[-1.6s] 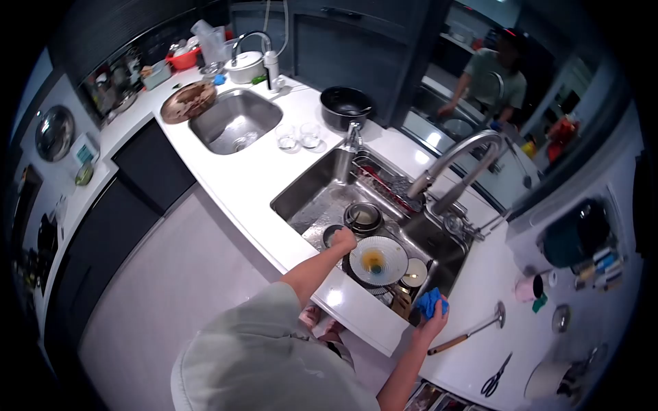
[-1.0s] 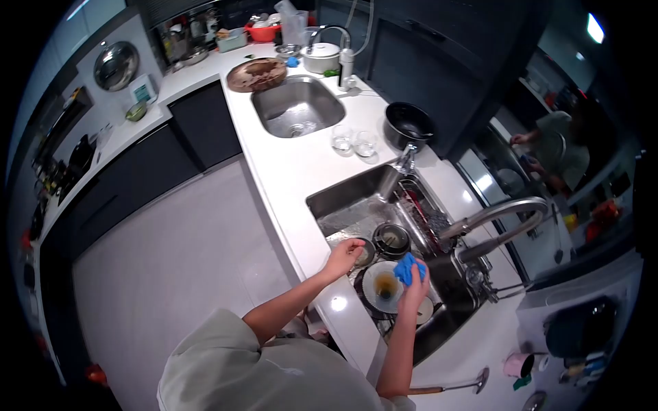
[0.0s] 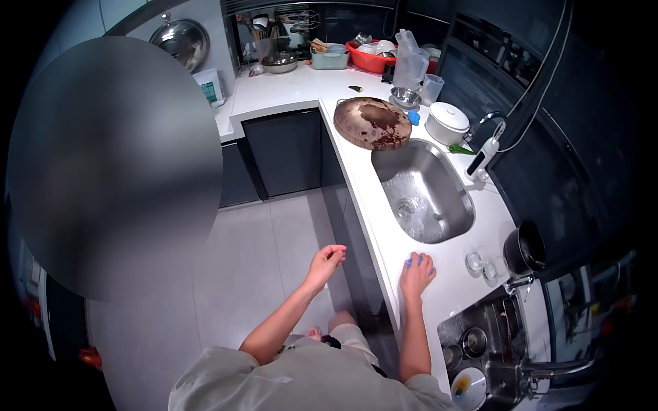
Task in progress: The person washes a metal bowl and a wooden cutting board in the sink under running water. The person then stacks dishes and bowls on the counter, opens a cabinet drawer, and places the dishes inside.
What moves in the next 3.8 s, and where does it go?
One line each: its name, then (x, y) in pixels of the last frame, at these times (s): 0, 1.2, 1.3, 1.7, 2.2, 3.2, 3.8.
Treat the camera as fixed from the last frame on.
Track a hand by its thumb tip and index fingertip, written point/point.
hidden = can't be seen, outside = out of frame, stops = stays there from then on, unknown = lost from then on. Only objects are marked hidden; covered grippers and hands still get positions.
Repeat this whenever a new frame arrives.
blue cloth: (413, 262) hidden hidden (426, 249) stops
shiny steel bowl: (404, 98) (404, 98) (404, 98) (406, 97) (415, 100) (434, 177) (435, 166)
chrome faucet handle: hidden (484, 184) (483, 180) hidden hidden (479, 146) (479, 146)
left hand: (340, 251)/(346, 250) (365, 95)/(365, 94) (366, 94)/(364, 91) (401, 97)/(399, 102) (402, 101)/(406, 101) (435, 159)/(432, 163) (424, 161)/(425, 164)
right hand: (407, 264)/(415, 256) (492, 176)/(485, 182) (491, 171)/(484, 177) (462, 169)/(475, 168) (446, 162)/(443, 162) (443, 187)/(440, 188) (448, 167)/(453, 168)

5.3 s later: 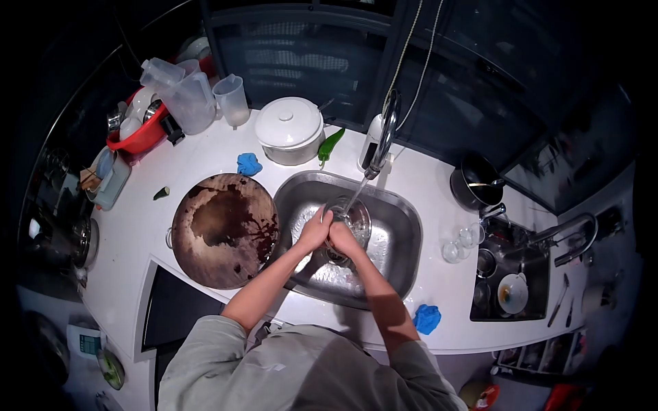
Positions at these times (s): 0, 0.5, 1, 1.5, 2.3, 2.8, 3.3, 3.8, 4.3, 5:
shiny steel bowl: (347, 221) (346, 217) (348, 206) (334, 218) (308, 230) (282, 236) (270, 242) (135, 211) (101, 219) (102, 213)
chrome faucet handle: (388, 163) (388, 163) hidden hidden (384, 166) (388, 162) (381, 179) hidden hidden hidden
left hand: (331, 212)/(324, 207) (368, 219)/(365, 207) (344, 204)/(347, 210) (329, 220)/(326, 220) (312, 259)/(290, 223) (288, 253)/(260, 230) (277, 269)/(258, 228) (136, 222)/(148, 218) (108, 232)/(115, 232) (101, 228)/(108, 230)
right hand: (325, 227)/(326, 236) (361, 225)/(360, 217) (347, 228)/(346, 220) (333, 202)/(330, 204) (388, 161)/(387, 159) (390, 149)/(387, 155) (389, 165)/(392, 170) (232, 192)/(239, 174) (126, 162)/(128, 152) (120, 113)/(120, 115)

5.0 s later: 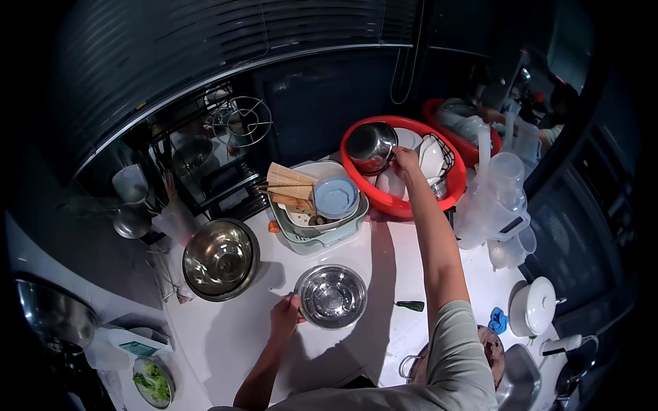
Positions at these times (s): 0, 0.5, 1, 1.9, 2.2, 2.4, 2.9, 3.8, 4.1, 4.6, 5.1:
shiny steel bowl: (331, 296) (330, 297) (327, 313) hidden hidden hidden hidden hidden hidden hidden hidden
steel bowl: (371, 146) (375, 139) (342, 256) (331, 295) stops
steel bowl: (438, 188) (438, 188) (438, 188) (438, 188) (438, 188) (428, 194) (433, 190) (439, 182) (439, 185) (442, 191) (367, 269)
left hand: (296, 296)/(302, 300) (297, 294)/(300, 293) (291, 273)/(299, 267) (298, 290)/(293, 278) (323, 267)/(322, 256) (329, 258)/(329, 246) (318, 260)/(316, 250) (313, 265)/(313, 257) (313, 268)/(311, 260) (307, 281)/(300, 269) (293, 279)/(300, 280)
right hand: (393, 145)/(390, 147) (405, 131)/(397, 132) (364, 290)/(363, 284) (377, 305)/(367, 293) (437, 199)/(437, 185) (431, 191)/(432, 185) (429, 183)/(431, 180) (422, 177)/(431, 161) (421, 182)/(430, 163) (429, 185)/(444, 169) (381, 294)/(392, 278)

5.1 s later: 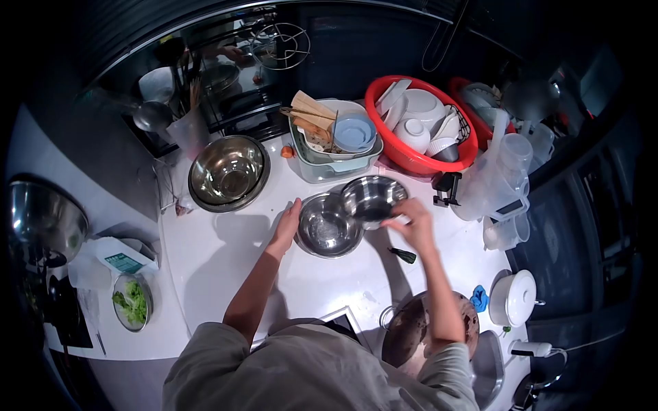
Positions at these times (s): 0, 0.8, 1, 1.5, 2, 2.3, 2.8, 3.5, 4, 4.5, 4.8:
steel bowl: (374, 199) (322, 229) (297, 242) (198, 272) stops
left hand: (298, 200)/(303, 206) (298, 223)/(299, 218) (269, 239)/(267, 233) (174, 281)/(178, 275) (188, 265)/(181, 253) (270, 222)/(275, 211) (281, 213)/(285, 210) (458, 371)/(465, 368) (453, 372)/(461, 368) (397, 311)/(393, 308) (390, 307)/(386, 301)
right hand: (383, 225)/(396, 212) (349, 236)/(349, 231) (327, 246)/(325, 240) (219, 266)/(221, 257) (271, 261)/(264, 252) (287, 266)/(282, 257) (297, 259)/(294, 256) (474, 400)/(475, 400) (451, 394)/(455, 389) (458, 377)/(448, 371) (461, 377)/(454, 372)

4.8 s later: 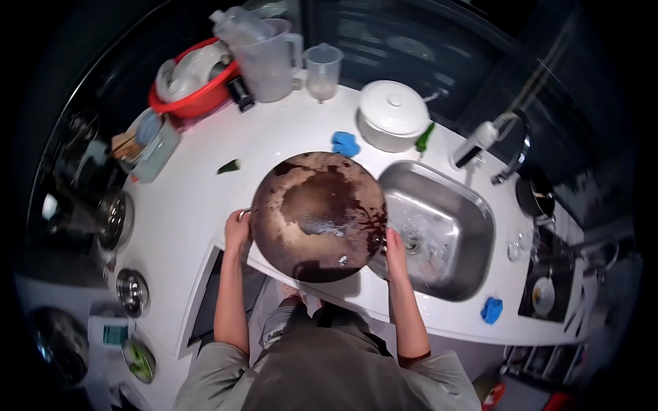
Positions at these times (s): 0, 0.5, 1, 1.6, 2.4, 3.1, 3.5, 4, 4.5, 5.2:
round wooden cutting board: (319, 216) (321, 215) (321, 215) (314, 218) (370, 228) stops
left hand: (246, 214)/(245, 212) (365, 185)/(365, 178) (447, 199)/(448, 196) (263, 192)/(246, 198) (321, 224)/(304, 228) (320, 225)/(309, 221) (317, 226)/(307, 223) (319, 226)/(309, 223) (315, 225)/(308, 223) (314, 226)/(302, 223)
right hand: (390, 230)/(385, 230) (482, 199)/(474, 203) (475, 148)/(468, 154) (459, 192)/(467, 187) (462, 193)/(452, 188) (346, 229)/(349, 204) (437, 196)/(433, 201) (435, 201)/(420, 200) (327, 260)/(325, 232) (450, 227)/(446, 230)

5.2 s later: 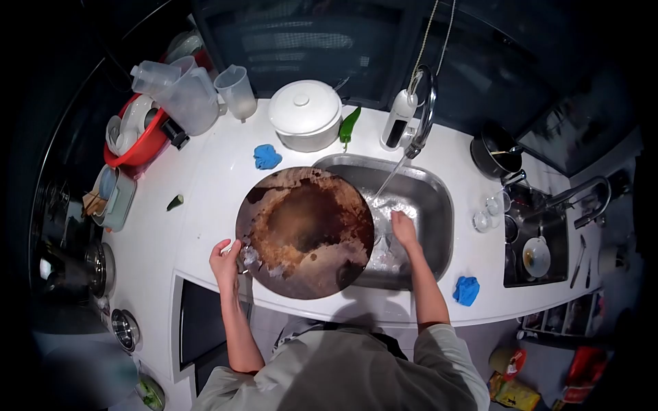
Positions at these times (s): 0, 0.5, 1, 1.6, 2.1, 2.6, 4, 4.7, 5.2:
round wooden cutting board: (304, 232) (306, 230) (304, 229) (283, 244) (190, 292) (79, 336) (68, 314) stops
left hand: (237, 242)/(230, 242) (238, 242)/(231, 242) (239, 242)/(232, 241) (220, 223)/(207, 215) (103, 279)/(99, 271) unknown
right hand: (394, 211)/(393, 215) (413, 123)/(408, 131) (414, 147)/(416, 149) (355, 242)/(338, 248) (266, 269)/(248, 274) (115, 306)/(114, 313) (94, 312)/(96, 317) (150, 280)/(149, 262) (235, 222)/(245, 201)

